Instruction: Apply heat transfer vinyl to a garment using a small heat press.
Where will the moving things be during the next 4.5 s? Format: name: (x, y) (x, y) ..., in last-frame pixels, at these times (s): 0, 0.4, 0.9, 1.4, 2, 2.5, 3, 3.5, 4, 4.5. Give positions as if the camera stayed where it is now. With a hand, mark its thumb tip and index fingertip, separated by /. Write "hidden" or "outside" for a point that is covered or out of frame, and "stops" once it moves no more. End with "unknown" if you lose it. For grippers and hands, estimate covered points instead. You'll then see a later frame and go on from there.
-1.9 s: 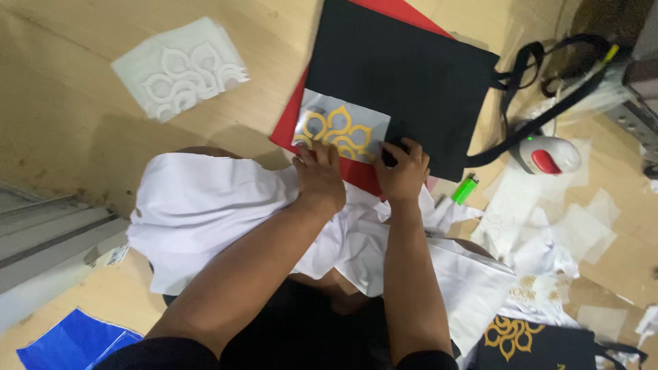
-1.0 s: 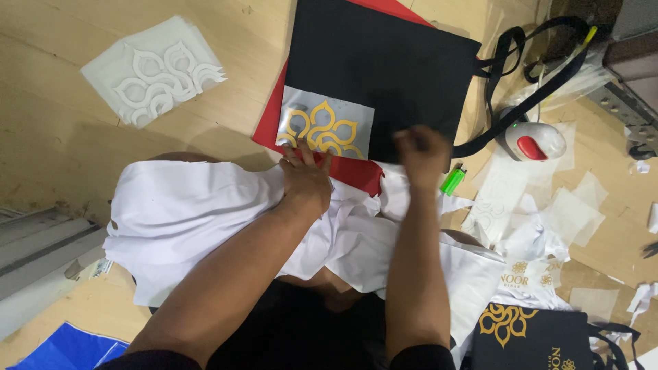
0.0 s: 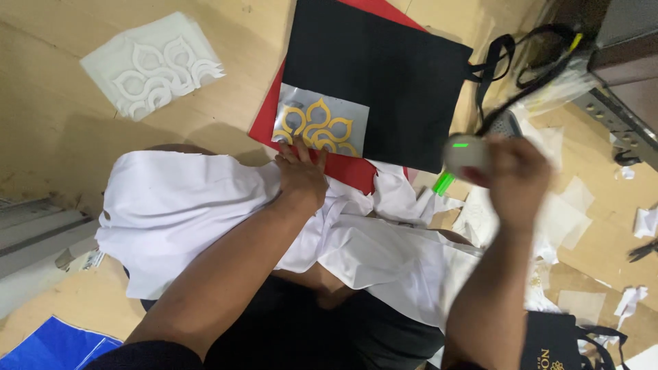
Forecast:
white and red mini heat press: (475, 159) (356, 144) (361, 140) (405, 144) (416, 144) (368, 137) (338, 136) (327, 131) (298, 120) (275, 105)
left hand: (310, 201)/(323, 144) (315, 177)/(322, 139) (313, 181)/(315, 140) (335, 150)/(335, 144) (349, 152)/(344, 135) (302, 183)/(294, 157) (306, 170)/(292, 140) (306, 178)/(297, 146) (313, 180)/(296, 148) (307, 185)/(297, 157)
right hand: (493, 142)/(487, 151) (355, 131)/(364, 137) (370, 124)/(376, 132) (428, 136)/(422, 153) (429, 139)/(423, 152) (373, 132)/(376, 143) (347, 130)/(352, 144) (343, 125)/(349, 136) (314, 110)/(320, 118) (293, 98)/(303, 111)

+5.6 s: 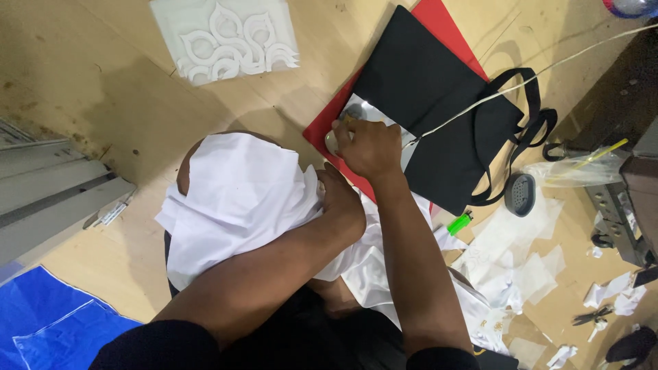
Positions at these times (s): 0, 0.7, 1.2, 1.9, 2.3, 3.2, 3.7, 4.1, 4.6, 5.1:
white and red mini heat press: (347, 142) (355, 126) (359, 121) (373, 125) (394, 140) (415, 161) (405, 155) (383, 164) (395, 177) (360, 162)
left hand: (336, 222)/(339, 183) (336, 221)/(334, 181) (345, 196)/(338, 155) (346, 193)/(340, 161) (348, 202)/(344, 170) (356, 196)/(350, 169) (343, 204)/(343, 197) (347, 216)/(344, 211) (344, 219)/(344, 213) (343, 220)/(342, 216)
right hand: (336, 132)/(348, 138) (358, 107)/(357, 120) (361, 101)/(361, 121) (384, 100)/(381, 120) (405, 121)/(401, 137) (425, 142)/(421, 157) (413, 142)/(412, 155) (384, 152)/(384, 166) (401, 170)/(402, 181) (359, 147)/(364, 166)

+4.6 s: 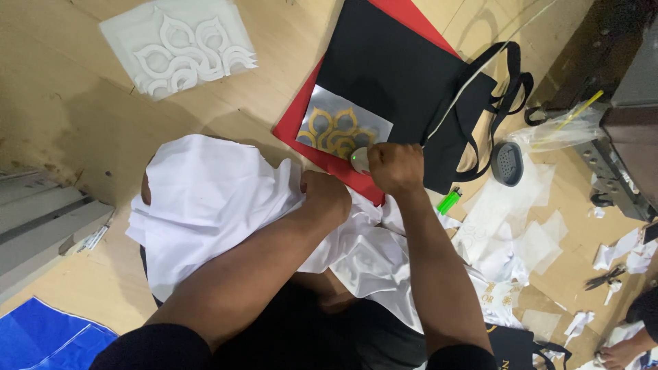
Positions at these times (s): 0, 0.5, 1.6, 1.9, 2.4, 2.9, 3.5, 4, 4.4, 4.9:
white and red mini heat press: (370, 159) (332, 148) (329, 123) (342, 141) (337, 139) (324, 116) (363, 116) (385, 146) (379, 162) (352, 153)
right hand: (375, 151)/(378, 162) (328, 133)/(337, 152) (331, 110)/(332, 128) (343, 125)/(349, 140) (340, 126)/(345, 145) (323, 98)/(325, 118) (379, 87)/(376, 104) (400, 126)/(393, 143) (385, 153)/(384, 164) (352, 137)/(358, 153)

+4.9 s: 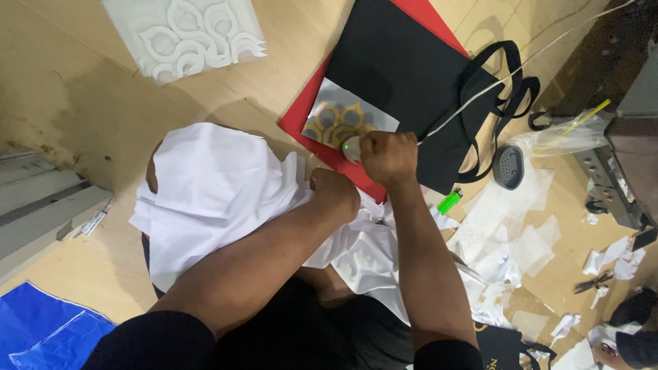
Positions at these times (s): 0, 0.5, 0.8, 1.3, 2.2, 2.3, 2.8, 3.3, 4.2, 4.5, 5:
white and red mini heat press: (363, 150) (324, 132) (323, 127) (346, 96) (345, 110) (336, 96) (319, 129) (386, 160) (551, 192) (540, 178) (533, 176)
left hand: (343, 205)/(338, 201) (335, 207)/(340, 200) (334, 205)/(339, 200) (340, 207)/(338, 205) (336, 207)/(336, 204) (335, 206)/(337, 204) (341, 203)/(340, 199) (348, 197)/(343, 178) (347, 194)/(342, 175) (347, 224)/(343, 220) (350, 251)/(337, 239)
right hand: (364, 134)/(369, 149) (320, 115)/(327, 128) (322, 108)/(331, 128) (354, 69)/(354, 93) (342, 94)/(347, 109) (339, 76)/(337, 100) (310, 112)/(325, 131) (392, 148)/(394, 161) (571, 181)/(560, 193) (556, 159)/(572, 162) (325, 128)/(349, 96)

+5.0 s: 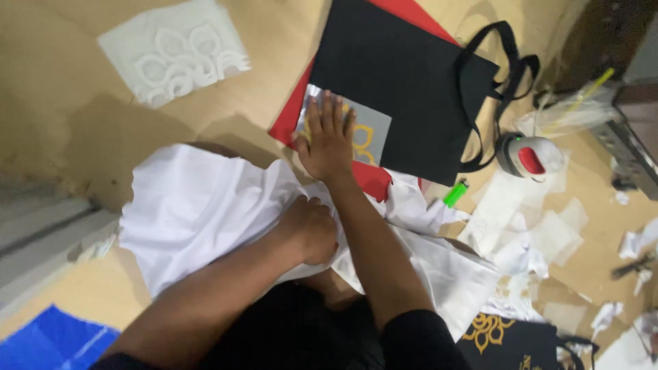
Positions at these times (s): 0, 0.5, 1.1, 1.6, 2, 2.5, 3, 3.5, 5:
small white cloth scrap: (407, 200) (390, 201) (377, 149) (378, 159) (341, 117) (374, 150) (335, 118) (329, 132) (375, 208)
left hand: (329, 246)/(318, 236) (326, 240)/(320, 232) (317, 238)/(316, 231) (325, 239)/(324, 229) (319, 242)/(322, 232) (319, 243)/(320, 232) (314, 249)/(320, 237) (317, 245)/(323, 236) (321, 245)/(328, 233)
right hand: (298, 129)/(316, 96) (396, 143)/(409, 132) (337, 158)/(347, 138) (326, 164)/(357, 144) (301, 134)/(322, 105) (334, 163)/(361, 142) (289, 138)/(308, 105) (293, 171)/(290, 133) (292, 140)/(294, 137)

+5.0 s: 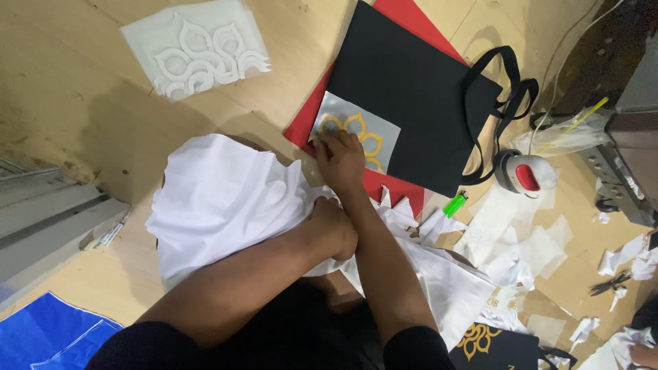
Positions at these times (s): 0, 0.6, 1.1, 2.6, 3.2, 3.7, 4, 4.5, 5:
translucent transfer film for gold floral design: (355, 132) (358, 131) (362, 132) (353, 127) (346, 131) (358, 172) (376, 198) (517, 228) (480, 259)
left hand: (339, 245)/(343, 234) (340, 245)/(341, 229) (341, 246)/(340, 236) (337, 239)/(335, 231) (334, 240)/(334, 231) (336, 239)/(334, 232) (338, 239)/(336, 229) (349, 241)/(338, 227) (387, 289)/(370, 264)
right hand: (317, 142)/(320, 139) (326, 139)/(328, 139) (344, 140)/(344, 141) (363, 131)/(373, 114) (363, 134)/(361, 125) (375, 177)/(373, 166) (389, 199)/(389, 191) (528, 231)/(526, 222) (483, 240)/(476, 233)

